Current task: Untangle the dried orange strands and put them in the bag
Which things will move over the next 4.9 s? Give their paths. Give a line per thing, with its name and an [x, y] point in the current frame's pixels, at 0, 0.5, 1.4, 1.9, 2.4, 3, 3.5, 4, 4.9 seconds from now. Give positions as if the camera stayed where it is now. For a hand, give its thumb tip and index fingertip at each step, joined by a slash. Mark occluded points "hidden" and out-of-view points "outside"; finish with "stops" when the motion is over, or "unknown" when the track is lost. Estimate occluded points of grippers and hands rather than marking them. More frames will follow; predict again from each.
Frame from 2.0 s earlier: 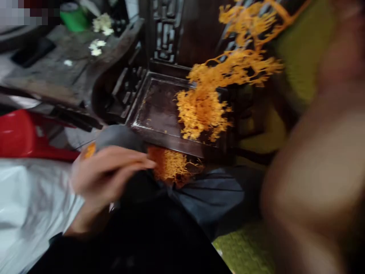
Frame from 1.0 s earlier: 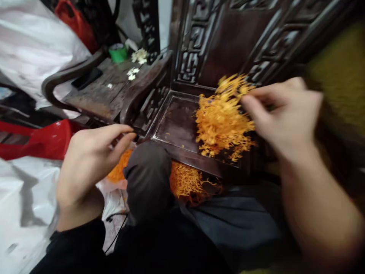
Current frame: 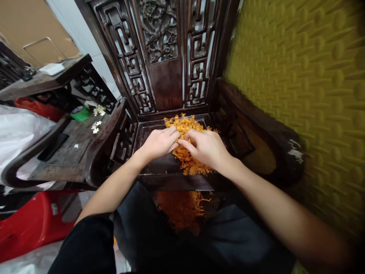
tangled bunch of orange strands: [189, 143] [189, 140] [188, 140] [186, 144] [182, 143] [181, 145] [183, 145] stops
left hand: [180, 142]/[175, 139] [178, 147]/[170, 146] [179, 146]/[177, 144] [172, 137]/[170, 136] [167, 133]/[169, 118] [157, 123]/[157, 142] [176, 137]/[175, 138] [139, 118]/[146, 117] [169, 136]/[171, 133]
right hand: [180, 141]/[186, 141] [177, 149]/[180, 150] [170, 147]/[175, 152] [171, 140]/[175, 145] [188, 136]/[191, 141] [192, 130]/[188, 134] [183, 141]/[183, 128] [186, 135]/[193, 131] [205, 124]/[204, 112]

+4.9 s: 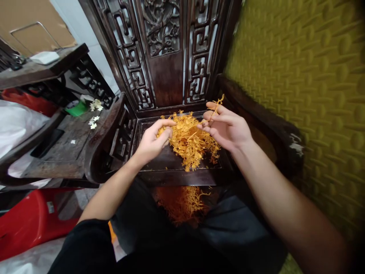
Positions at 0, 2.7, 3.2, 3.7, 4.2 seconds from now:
left hand: [172, 130]/[174, 127] [182, 140]/[185, 143] [184, 139]/[183, 146] [187, 151]/[187, 157] [165, 133]/[168, 125]
right hand: [210, 118]/[209, 106] [182, 126]/[186, 132] unknown

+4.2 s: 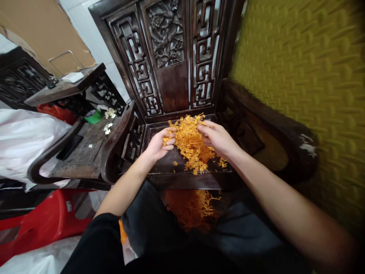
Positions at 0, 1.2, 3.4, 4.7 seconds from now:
tangled bunch of orange strands: [193, 142] [200, 141] [171, 164] [164, 148]
left hand: [172, 136]/[175, 129] [180, 134]/[181, 138] [157, 122]/[154, 133] [176, 132]/[179, 132]
right hand: [195, 126]/[201, 130] [208, 117]/[212, 120] [179, 80]/[185, 84] [180, 137]/[182, 124]

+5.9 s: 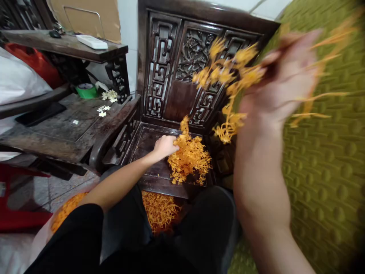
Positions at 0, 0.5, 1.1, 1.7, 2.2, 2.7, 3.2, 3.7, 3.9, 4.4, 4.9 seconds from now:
tangled bunch of orange strands: [188, 158] [191, 159] [198, 159] [201, 155] [204, 154] [214, 155] [209, 156] [199, 154] [202, 155] [196, 156] [197, 156]
left hand: [177, 146]/[176, 144] [158, 132]/[142, 129] [196, 153]/[194, 147] [152, 104]/[151, 112] [196, 142]/[189, 143] [171, 122]/[170, 122] [201, 155]/[195, 154] [189, 155]/[185, 159] [193, 160]/[186, 160] [182, 150]/[181, 148] [179, 132]/[182, 134]

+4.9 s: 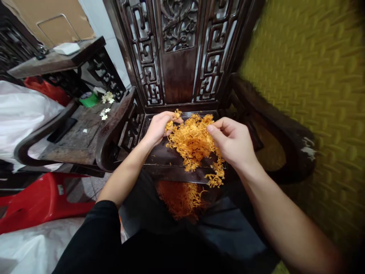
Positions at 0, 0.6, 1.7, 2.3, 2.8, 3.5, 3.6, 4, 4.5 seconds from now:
tangled bunch of orange strands: [193, 141] [197, 144] [199, 143] [197, 141] [196, 145] [203, 144] [200, 143] [198, 148] [196, 147]
left hand: [173, 118]/[178, 119] [187, 124]/[187, 132] [192, 129]/[182, 129] [157, 109]/[151, 118] [193, 131]/[192, 130] [196, 137]/[186, 141] [194, 136]/[187, 135] [205, 140]/[197, 145] [205, 143]/[201, 136]
right hand: [207, 126]/[211, 133] [204, 130]/[207, 135] [208, 123]/[212, 129] [219, 116]/[222, 122] [197, 125]/[200, 127] [218, 107]/[221, 116] [211, 111]/[215, 119] [204, 112]/[209, 119] [216, 101]/[213, 112]

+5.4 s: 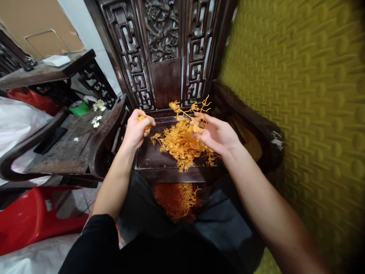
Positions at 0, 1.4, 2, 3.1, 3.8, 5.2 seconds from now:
tangled bunch of orange strands: [184, 141] [187, 140] [186, 142] [185, 144] [184, 142] [189, 149]
left hand: [146, 116]/[141, 117] [187, 145]/[180, 149] [181, 129]/[177, 130] [175, 133]/[171, 134] [170, 122]/[164, 130] [97, 212]/[92, 211]
right hand: [203, 114]/[198, 116] [191, 119]/[197, 123] [184, 132]/[189, 135] [189, 132]/[188, 132] [182, 138]/[183, 147] unknown

